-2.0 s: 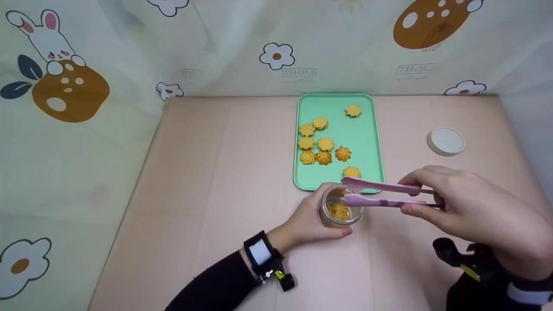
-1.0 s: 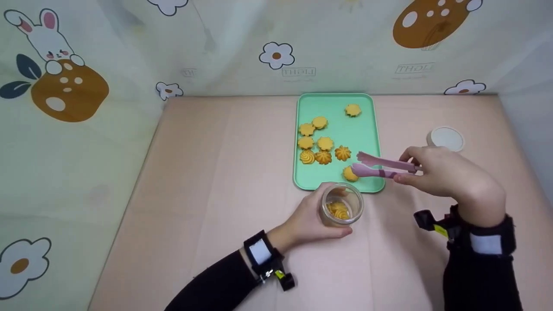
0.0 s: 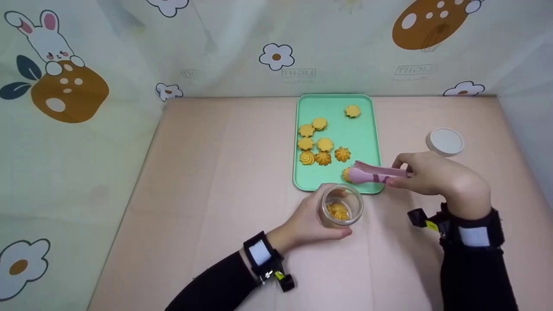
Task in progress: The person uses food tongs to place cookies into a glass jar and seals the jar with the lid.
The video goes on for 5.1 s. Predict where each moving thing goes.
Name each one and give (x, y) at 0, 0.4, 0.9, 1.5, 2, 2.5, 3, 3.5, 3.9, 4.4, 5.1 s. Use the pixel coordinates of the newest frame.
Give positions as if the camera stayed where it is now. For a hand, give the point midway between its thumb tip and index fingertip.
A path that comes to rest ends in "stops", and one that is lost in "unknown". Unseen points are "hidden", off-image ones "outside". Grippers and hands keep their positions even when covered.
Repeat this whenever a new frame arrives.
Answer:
pink food tongs: (389, 175) (386, 175) (383, 171) (384, 166) (389, 159) (396, 174) (397, 191) (398, 198) (393, 201) stops
flat yellow cookie: (348, 175) (350, 173) (348, 167) (348, 163) (345, 153) (343, 168) (341, 188) (343, 197) (339, 201) (337, 203) (343, 210)
right hand: (386, 181) (384, 182) (380, 178) (382, 173) (388, 167) (395, 183) (396, 200) (396, 207) (388, 210) stops

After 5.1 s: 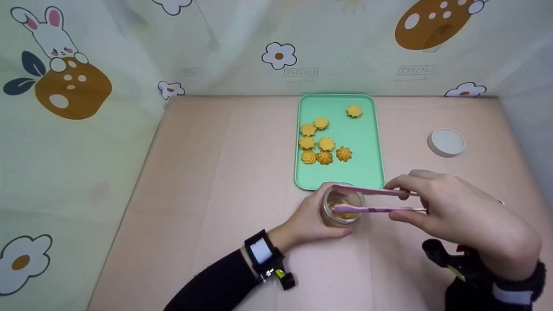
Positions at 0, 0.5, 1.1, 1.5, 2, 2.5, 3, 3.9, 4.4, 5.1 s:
pink food tongs: (391, 201) (400, 175) (402, 139) (392, 119) (381, 108) (379, 119) (380, 116) (396, 161) (400, 185) (394, 195)
flower-shaped yellow cookie: (354, 111) (354, 111) (354, 111) (354, 111) (354, 111) (352, 110) (349, 107) (338, 154) (340, 185) (338, 200)
right hand: (387, 208) (399, 185) (402, 146) (392, 125) (381, 115) (376, 124) (379, 123) (398, 169) (397, 193) (391, 202)

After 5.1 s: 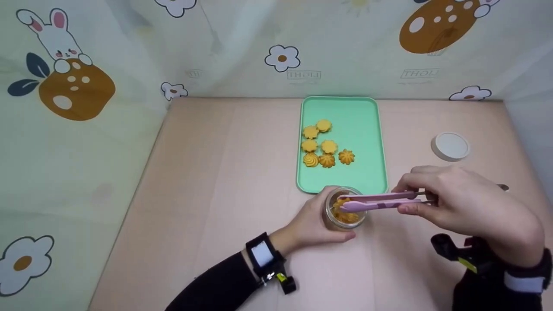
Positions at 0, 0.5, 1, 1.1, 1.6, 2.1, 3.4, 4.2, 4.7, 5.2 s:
pink food tongs: (397, 200) (398, 201) (398, 200) (399, 199) (396, 171) (378, 143) (357, 148) (357, 151) stops
right hand: (394, 208) (396, 209) (397, 208) (398, 208) (394, 180) (371, 148) (357, 153) (356, 155) (358, 158) (358, 160)

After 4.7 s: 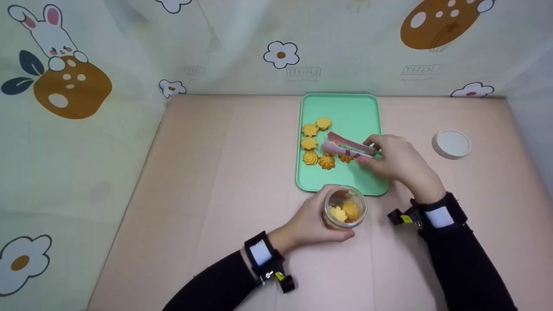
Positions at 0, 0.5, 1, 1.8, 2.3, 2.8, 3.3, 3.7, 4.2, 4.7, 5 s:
pink food tongs: (358, 150) (359, 152) (361, 152) (401, 173) (399, 206) (395, 205) (393, 206) (396, 190) (388, 154) (378, 156) (378, 155)
flower-shaped yellow cookie: (328, 145) (331, 145) (332, 145) (349, 168) (350, 205) (347, 205) (347, 215) stops
right hand: (357, 156) (357, 159) (359, 159) (399, 184) (398, 216) (394, 215) (392, 215) (394, 198) (384, 160) (376, 162) (375, 161)

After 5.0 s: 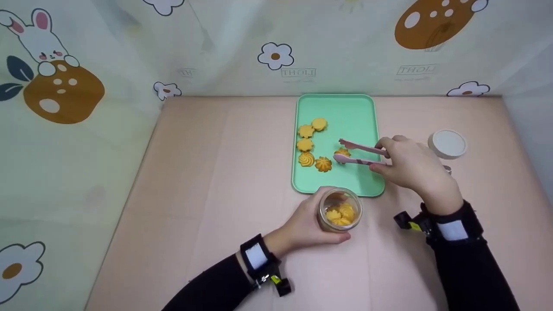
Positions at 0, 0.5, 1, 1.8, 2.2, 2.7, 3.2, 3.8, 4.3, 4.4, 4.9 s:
pink food tongs: (373, 156) (372, 157) (372, 157) (373, 155) (371, 158) (371, 160) (371, 160) (376, 157) (376, 157) (376, 157) (390, 154)
right hand: (370, 162) (369, 163) (369, 165) (372, 163) (369, 164) (369, 167) (371, 168) (376, 166) (375, 166) (376, 166) (391, 164)

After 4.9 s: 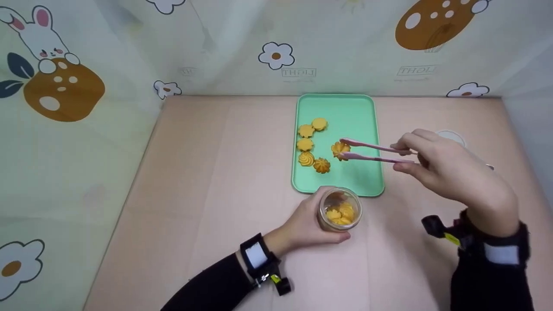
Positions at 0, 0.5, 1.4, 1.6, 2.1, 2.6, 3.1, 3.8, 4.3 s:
pink food tongs: (390, 155) (405, 191) (400, 198) (399, 179) (374, 158) (356, 164) (352, 168) (355, 167) (360, 165)
ridged golden cookie: (341, 150) (342, 192) (342, 204) stops
right hand: (391, 164) (406, 199) (398, 205) (396, 188) (370, 165) (354, 169) (351, 172) (355, 173) (358, 171)

